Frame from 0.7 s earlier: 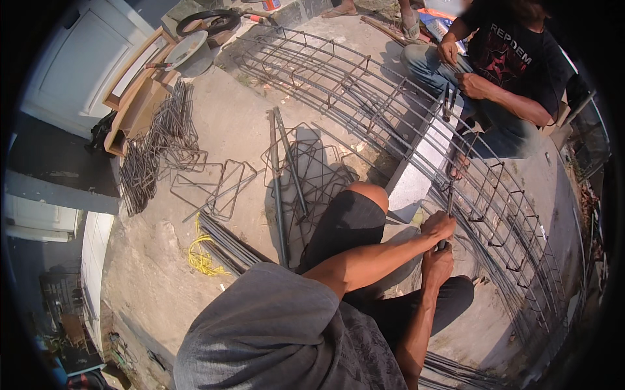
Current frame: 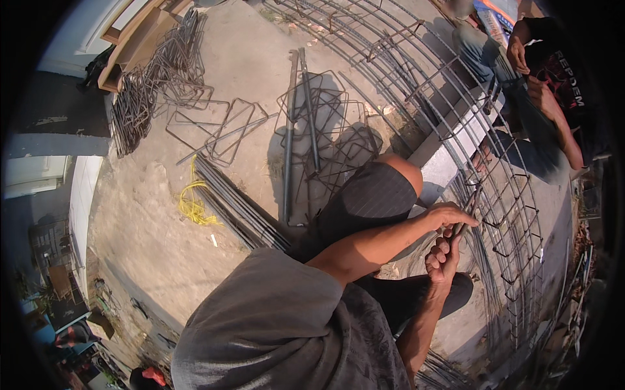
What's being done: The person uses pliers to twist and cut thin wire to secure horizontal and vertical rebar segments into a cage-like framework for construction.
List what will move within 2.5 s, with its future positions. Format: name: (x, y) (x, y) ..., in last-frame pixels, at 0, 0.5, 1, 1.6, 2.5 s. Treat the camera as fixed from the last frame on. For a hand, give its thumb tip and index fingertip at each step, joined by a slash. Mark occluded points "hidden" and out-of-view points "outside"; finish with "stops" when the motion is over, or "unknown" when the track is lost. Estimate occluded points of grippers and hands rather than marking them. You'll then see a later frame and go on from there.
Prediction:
metal pliers: (463, 219) (462, 218) (455, 215) (444, 232) (466, 227)
left hand: (476, 226)/(461, 234) (472, 224)/(459, 226) (463, 208)/(450, 206) (445, 208)/(448, 220) (310, 167)/(305, 183)
right hand: (456, 234)/(447, 234) (452, 230)/(441, 230) (441, 226)/(431, 222) (431, 246)/(421, 248) (454, 247)/(457, 227)

